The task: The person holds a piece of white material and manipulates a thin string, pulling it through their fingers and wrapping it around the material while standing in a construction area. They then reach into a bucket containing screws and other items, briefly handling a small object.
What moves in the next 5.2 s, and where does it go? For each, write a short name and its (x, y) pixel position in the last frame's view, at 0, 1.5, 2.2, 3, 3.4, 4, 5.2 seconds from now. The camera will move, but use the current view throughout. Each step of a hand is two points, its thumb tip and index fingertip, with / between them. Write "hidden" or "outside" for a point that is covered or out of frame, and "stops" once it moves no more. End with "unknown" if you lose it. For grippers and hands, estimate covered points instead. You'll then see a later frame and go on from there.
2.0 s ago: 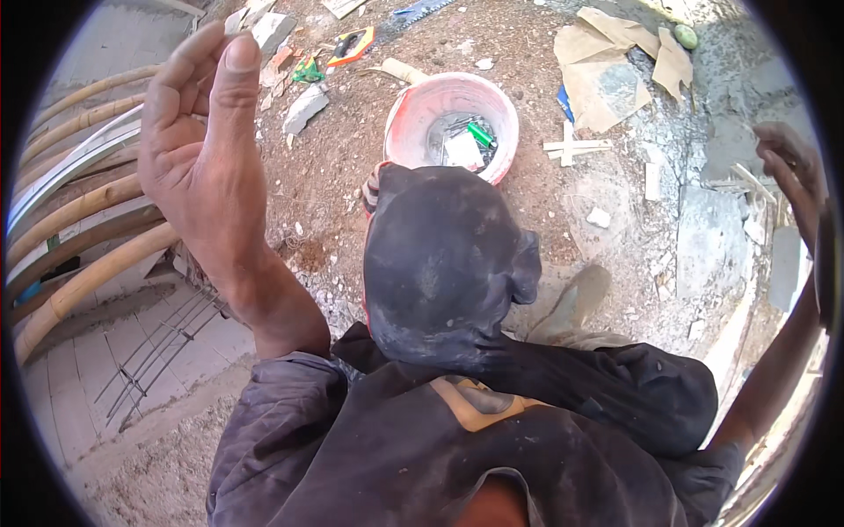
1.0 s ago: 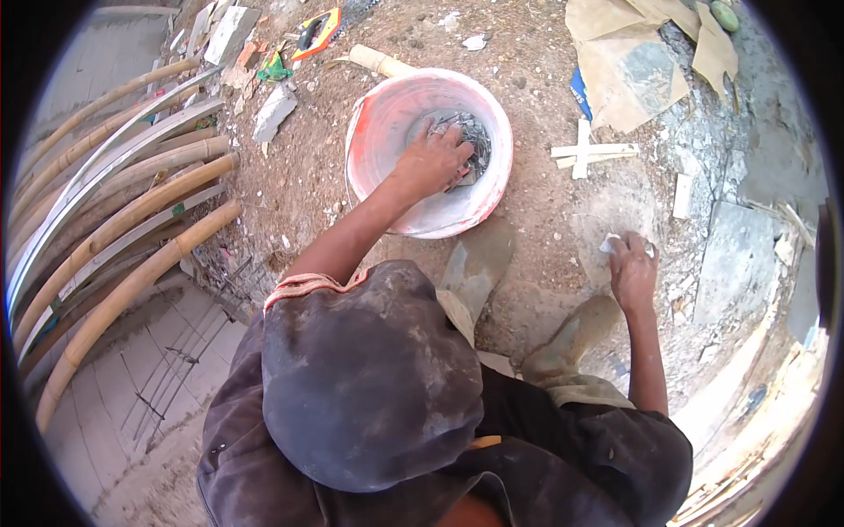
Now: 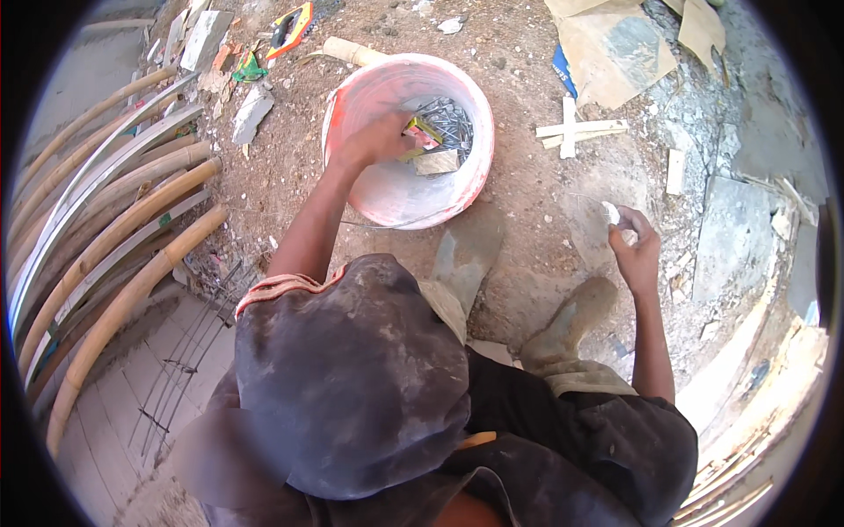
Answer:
small white piece of material: (617, 221) (553, 208) (419, 127) (432, 145) (438, 154) stops
pink plastic bucket: (407, 141) (407, 141) (407, 141) (379, 139) (375, 138) (391, 128) (419, 123)
bundle of thin wire: hidden hidden (722, 213) (693, 177) (693, 180) (713, 237) (660, 301)
small yellow box: (425, 130) (405, 136) stops
left hand: (420, 145)/(410, 124) (548, 214)/(559, 220) (432, 137)/(417, 151) (376, 142)/(371, 133) (345, 119)/(321, 96) (343, 155)/(347, 141) (610, 351)/(674, 268)
right hand: (613, 228)/(614, 210) (586, 228)/(588, 220) (627, 199)/(640, 177) (685, 226)/(685, 224) (693, 221)/(702, 207) (702, 279)/(707, 265) (652, 309)/(656, 297)

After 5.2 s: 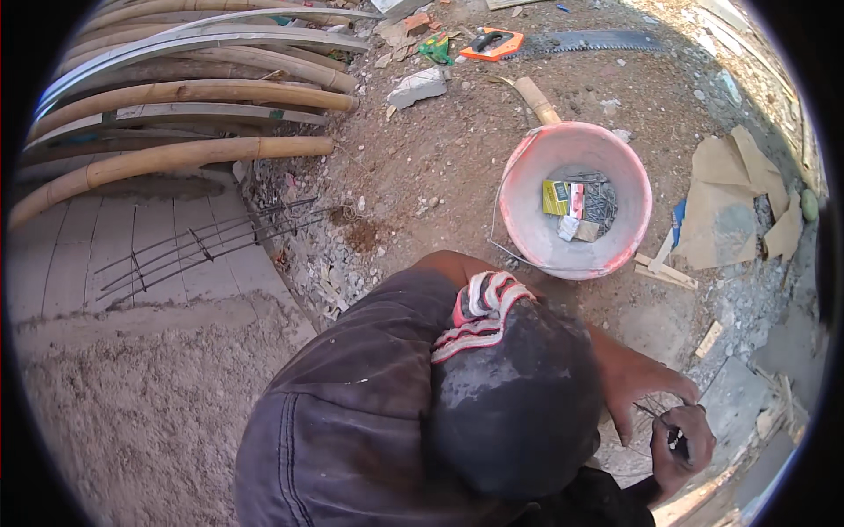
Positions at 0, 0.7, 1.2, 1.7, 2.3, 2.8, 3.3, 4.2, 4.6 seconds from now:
bundle of thin wire: (666, 424) (746, 301) hidden hidden hidden hidden hidden hidden hidden
left hand: (613, 446)/(688, 404) (721, 362)/(728, 323) (263, 85)/(282, 93) (437, 122)/(452, 75) (468, 107)/(472, 96) (272, 106)/(266, 95) (589, 54)/(593, 34) (714, 357)/(758, 307) (739, 220)/(730, 229)

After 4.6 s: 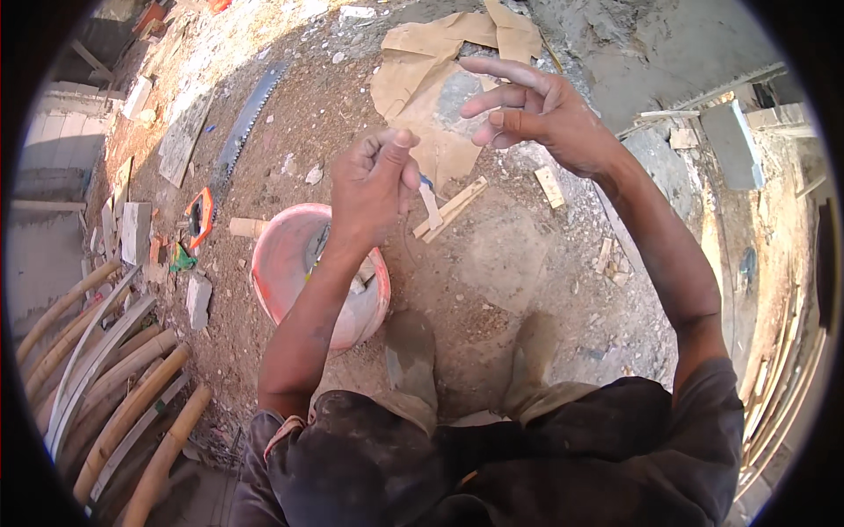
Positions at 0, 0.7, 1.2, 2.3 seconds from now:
left hand: (406, 134)/(416, 146) (214, 300)/(189, 297) (245, 242)/(213, 222) (285, 229)/(259, 202)
right hand: (493, 121)/(466, 86) (444, 185)/(439, 177) (516, 103)/(499, 83) (466, 109)/(472, 102)

